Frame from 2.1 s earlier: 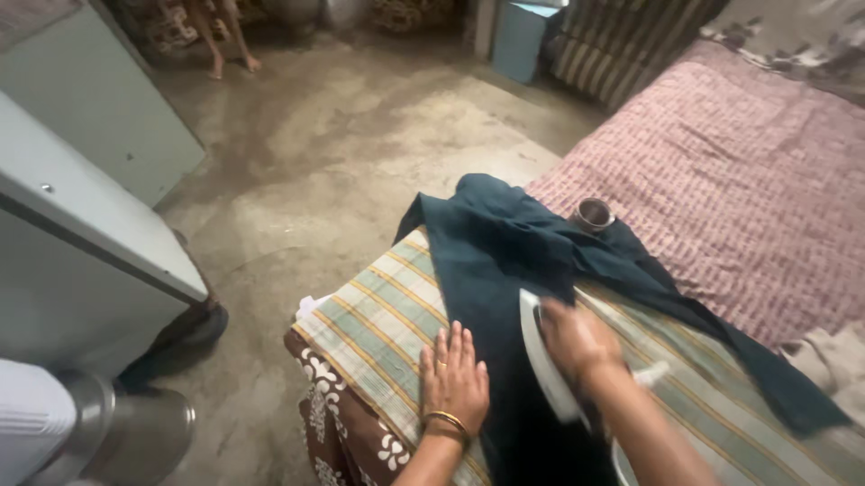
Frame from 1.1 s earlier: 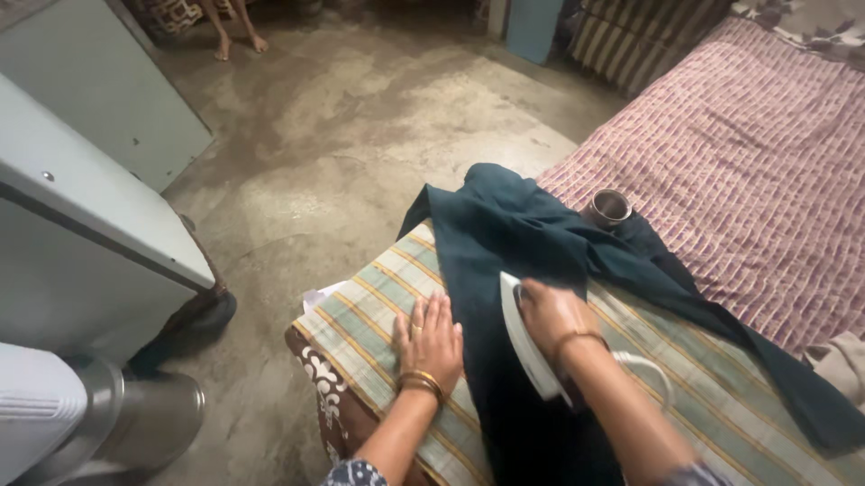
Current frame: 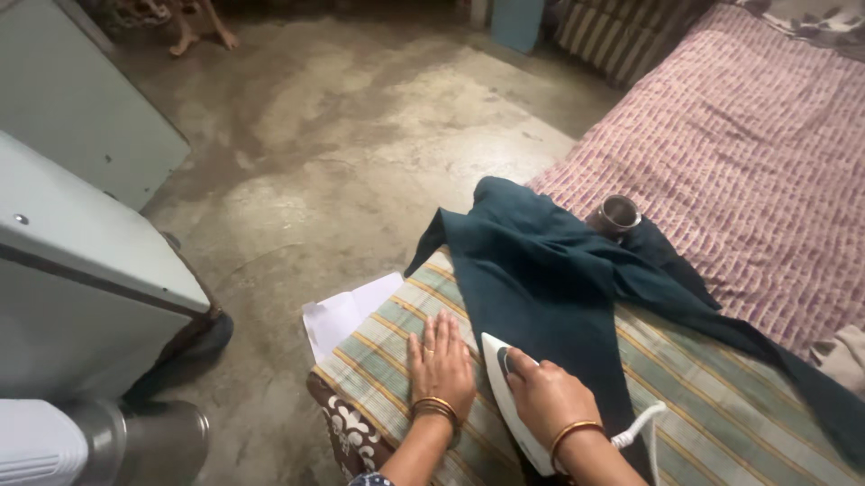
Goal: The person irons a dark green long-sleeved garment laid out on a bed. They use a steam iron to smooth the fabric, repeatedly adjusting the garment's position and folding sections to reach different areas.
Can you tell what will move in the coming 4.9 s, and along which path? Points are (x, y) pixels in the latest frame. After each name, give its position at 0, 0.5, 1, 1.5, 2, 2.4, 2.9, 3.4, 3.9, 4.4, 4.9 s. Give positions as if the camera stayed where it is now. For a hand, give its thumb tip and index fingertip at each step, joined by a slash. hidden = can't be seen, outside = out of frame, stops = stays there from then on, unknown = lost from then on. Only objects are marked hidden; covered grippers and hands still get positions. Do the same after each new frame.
white electric iron: (523, 402) (508, 351) (511, 346) (556, 424) (584, 398) (615, 378) (634, 374) (597, 438) (579, 386) (554, 347) (542, 441)
left hand: (466, 352)/(451, 317) (468, 351)/(454, 318) (465, 349)/(452, 315) (468, 352)/(453, 318) (465, 350)/(452, 317) (550, 370)/(522, 325) (555, 373)/(515, 322) (552, 374)/(513, 322) (508, 359)/(489, 319) (490, 368)/(487, 320) (500, 356)/(480, 316)
right hand: (512, 373)/(508, 350) (501, 319)/(498, 304) (500, 309)/(499, 295) (549, 400)/(547, 372) (576, 358)/(575, 345) (611, 338)/(613, 317) (632, 338)/(635, 317) (597, 429)/(596, 394) (575, 352)/(572, 332) (546, 308)/(546, 291) (541, 438)/(538, 404)

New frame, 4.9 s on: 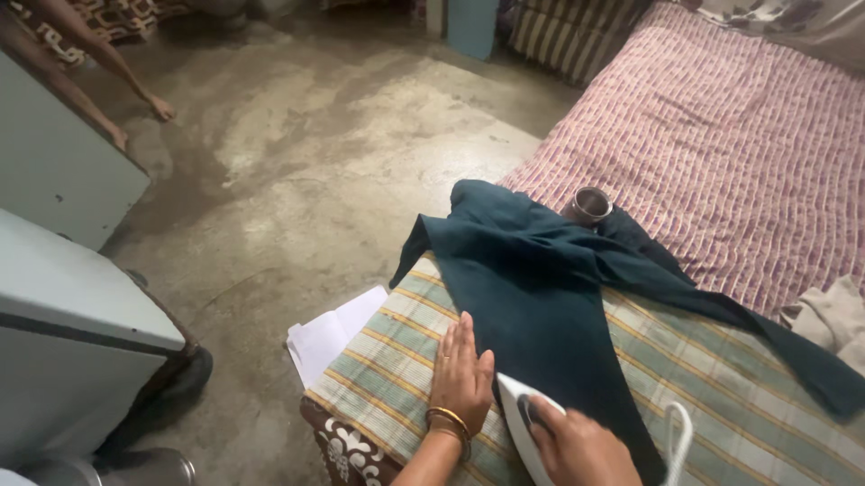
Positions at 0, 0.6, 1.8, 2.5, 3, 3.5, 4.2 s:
white electric iron: (538, 433) (549, 470) (587, 461) outside outside outside outside
left hand: (487, 355)/(462, 318) (496, 363)/(469, 325) (510, 373)/(517, 339) (602, 466)/(614, 406) (602, 464)/(612, 405) (607, 469)/(618, 409) (552, 381)/(570, 340)
right hand: (536, 431)/(530, 398) (546, 462)/(534, 421) (597, 424)/(611, 409) outside outside outside outside

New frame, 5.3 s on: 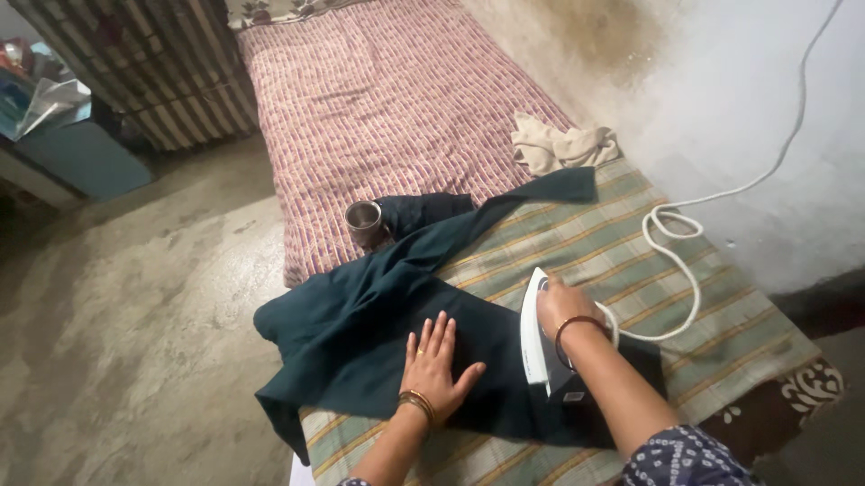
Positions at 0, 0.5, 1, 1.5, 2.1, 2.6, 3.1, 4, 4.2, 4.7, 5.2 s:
white electric iron: (546, 331) (510, 388) (482, 398) (459, 311) (568, 393) (618, 415) (653, 425) (651, 369) (633, 437) (570, 378) (618, 452)
left hand: (481, 366)/(447, 319) (443, 367)/(412, 323) (438, 362)/(406, 319) (436, 356)/(406, 315) (502, 336)/(475, 299) (508, 339)/(476, 301) (507, 338)/(476, 299) (506, 339)/(473, 299) (488, 328)/(464, 297) (480, 387)/(446, 367) (487, 394)/(448, 371)
right hand: (541, 293)/(552, 288) (501, 356)/(512, 336) (472, 373)/(481, 350) (443, 279)/(456, 270) (563, 354)/(579, 334) (616, 378)/(630, 357) (653, 393)/(665, 370) (647, 334)/(651, 314) (629, 426)/(614, 396) (543, 360)/(529, 331) (601, 451)/(573, 428)

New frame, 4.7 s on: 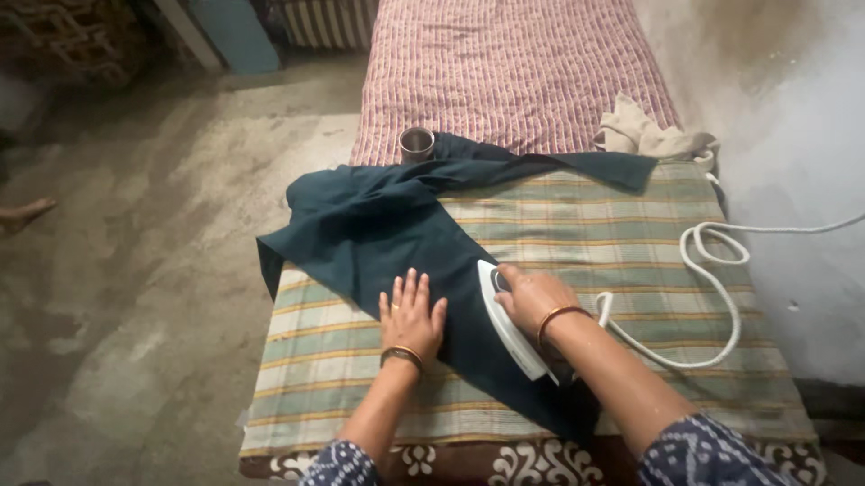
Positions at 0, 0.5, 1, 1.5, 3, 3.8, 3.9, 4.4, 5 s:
white electric iron: (516, 320) (524, 393) (511, 398) (491, 383) (489, 343) (428, 307) (420, 304) (397, 270) (352, 265)
dark green garment: (396, 239) (396, 239) (396, 239) (403, 250) (406, 240) (406, 240) (406, 240) (407, 230) (415, 227)
left hand: (442, 302)/(422, 275) (442, 306)/(419, 275) (338, 282)/(314, 276) (340, 276)/(306, 270) (392, 290)/(366, 265) (372, 273)/(345, 244) (358, 271)/(332, 240) (306, 258)/(301, 244) (297, 237)/(300, 245)
right hand: (498, 294)/(500, 267) (508, 385)/(497, 360) (495, 393)/(484, 368) (473, 377)/(463, 352) (467, 328)/(460, 300) (416, 297)/(413, 274) (405, 295)/(408, 275) (382, 252)/(382, 233) (337, 255)/(334, 238)

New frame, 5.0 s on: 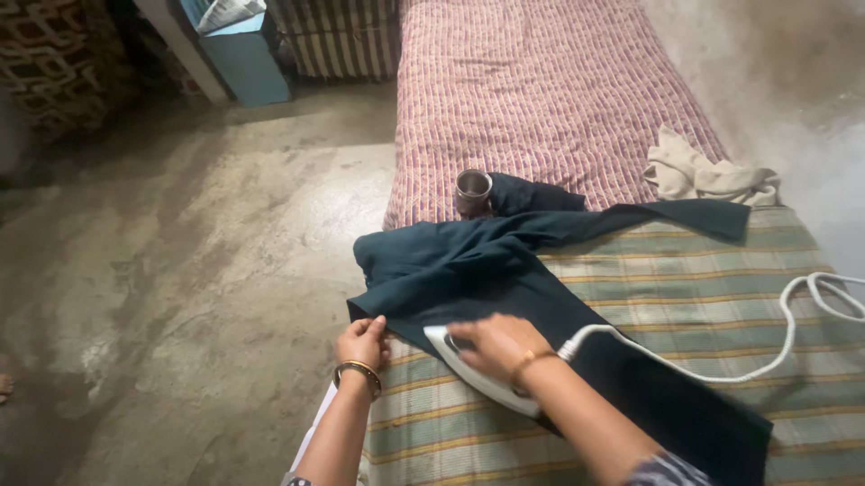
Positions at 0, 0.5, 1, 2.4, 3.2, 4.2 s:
white electric iron: (480, 366) (461, 365) (609, 394) (759, 442) (782, 432) (648, 453)
left hand: (381, 316)/(383, 325) (385, 317)/(386, 324) (511, 330)/(516, 324) (622, 374)/(599, 326) (624, 375)/(596, 323) (558, 379)/(521, 324)
right hand: (464, 356)/(451, 332) (447, 354)/(435, 330) (597, 359)/(604, 332) (764, 408)/(780, 385) (786, 394)/(805, 375) (646, 420)/(662, 393)

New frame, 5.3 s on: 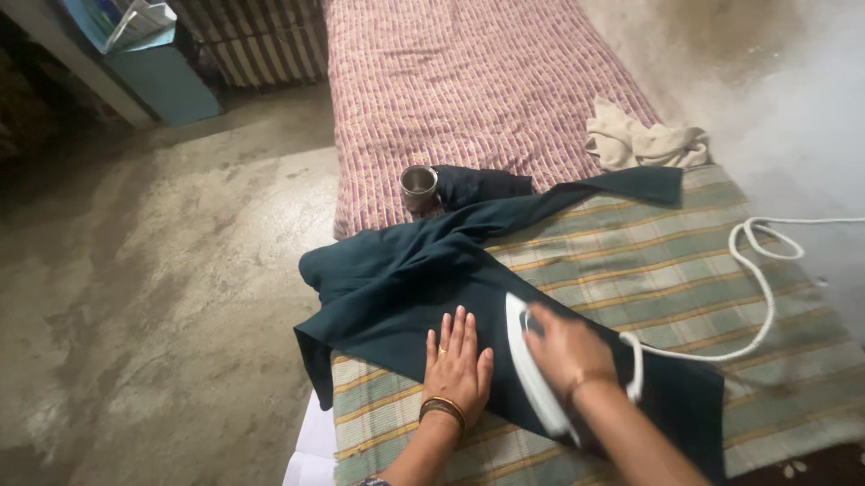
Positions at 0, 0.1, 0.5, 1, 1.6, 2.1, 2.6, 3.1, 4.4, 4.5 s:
white electric iron: (542, 366) (533, 322) (528, 397) (520, 338) (635, 415) (702, 460) (693, 425) (662, 367) (566, 421) (560, 379)
left hand: (488, 352)/(468, 315) (488, 351)/(466, 314) (488, 350)/(459, 311) (483, 347)/(460, 311) (567, 363)/(538, 321) (572, 376)/(536, 322) (570, 374)/(534, 321) (572, 379)/(537, 323) (497, 358)/(481, 319) (495, 357)/(481, 319)
right hand: (526, 336)/(531, 308) (517, 290)/(525, 269) (516, 380)/(516, 351) (503, 310)/(508, 286) (631, 376)/(647, 351) (697, 423)/(713, 396) (693, 387)/(704, 365) (660, 325)/(671, 308) (552, 399)/(559, 367) (545, 349)/(552, 322)

